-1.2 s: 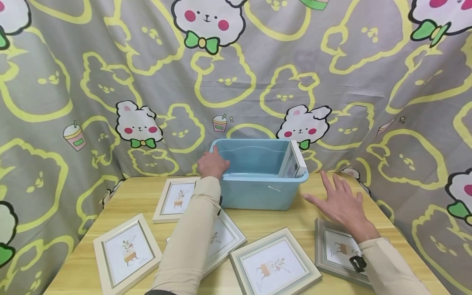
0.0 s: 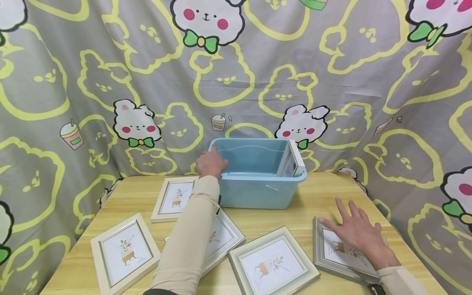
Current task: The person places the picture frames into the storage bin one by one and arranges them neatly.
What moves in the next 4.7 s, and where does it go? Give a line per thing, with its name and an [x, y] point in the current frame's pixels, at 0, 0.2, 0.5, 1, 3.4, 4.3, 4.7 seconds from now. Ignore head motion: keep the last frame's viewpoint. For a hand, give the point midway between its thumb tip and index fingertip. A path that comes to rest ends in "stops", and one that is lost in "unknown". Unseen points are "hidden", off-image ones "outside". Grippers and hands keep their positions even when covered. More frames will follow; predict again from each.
gray-brown picture frame: [347, 251] [347, 251] [347, 251] [347, 251] [353, 250] [356, 249] [359, 245]
right hand: [332, 210] [334, 213] [341, 221] [350, 232] [377, 236] [373, 231] [372, 226]

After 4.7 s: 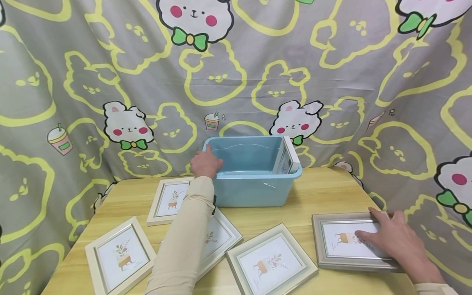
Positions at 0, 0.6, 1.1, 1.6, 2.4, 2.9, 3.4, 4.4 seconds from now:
gray-brown picture frame: [355, 240] [354, 238] [352, 234] [354, 232] [354, 230] [352, 229] [350, 228] [346, 228]
right hand: [368, 221] [367, 217] [365, 213] [364, 210] [363, 203] [359, 201] [358, 198] [351, 200]

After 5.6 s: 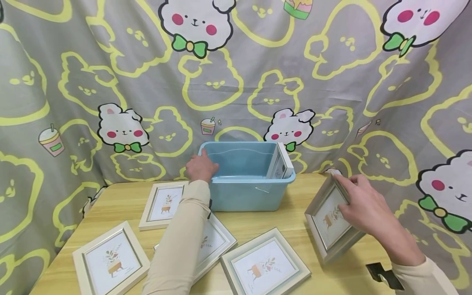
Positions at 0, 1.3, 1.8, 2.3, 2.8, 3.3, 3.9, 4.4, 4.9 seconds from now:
gray-brown picture frame: [336, 216] [335, 185] [337, 174] [331, 162] [323, 156] [307, 148] [296, 145] [292, 140] [290, 139]
right hand: [341, 190] [347, 154] [351, 141] [346, 129] [338, 121] [320, 114] [306, 113] [304, 110] [301, 111]

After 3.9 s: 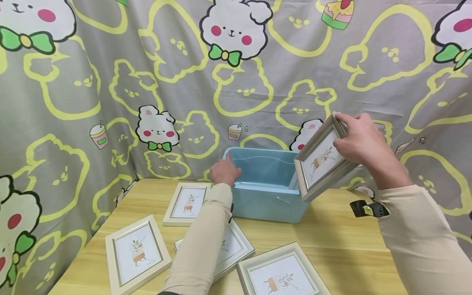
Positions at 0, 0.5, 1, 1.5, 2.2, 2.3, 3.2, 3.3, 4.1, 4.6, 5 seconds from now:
gray-brown picture frame: [326, 157] [322, 151] [320, 150] [313, 156] [308, 163] [307, 164] [301, 170] [300, 171] [296, 174] stops
right hand: [340, 125] [337, 121] [334, 122] [326, 130] [317, 142] [316, 143] [307, 152] [306, 152] [301, 157] [299, 159] [299, 161]

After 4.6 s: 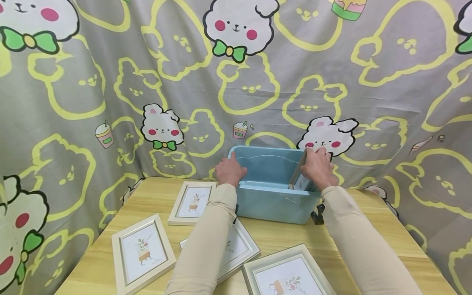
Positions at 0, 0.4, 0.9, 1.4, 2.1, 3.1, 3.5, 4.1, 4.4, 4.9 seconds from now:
right hand: [307, 158] [307, 160] [306, 163] [302, 161] [295, 164] [290, 190] [289, 201] [292, 218] [291, 225] [288, 238]

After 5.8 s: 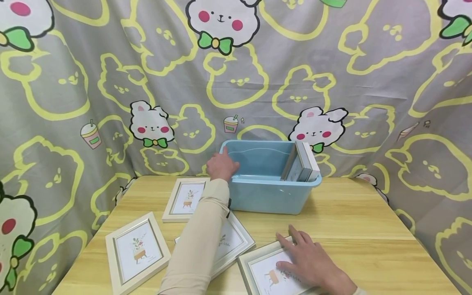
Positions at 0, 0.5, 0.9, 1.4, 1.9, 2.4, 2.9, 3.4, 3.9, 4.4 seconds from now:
pale green picture frame: [284, 273] [284, 273] [284, 273] [285, 271] [290, 271] [295, 268] [298, 264] [302, 258] [310, 252] [315, 249]
right hand: [277, 250] [284, 249] [288, 249] [291, 247] [296, 243] [300, 235] [298, 228] [290, 229] [295, 222] [297, 218]

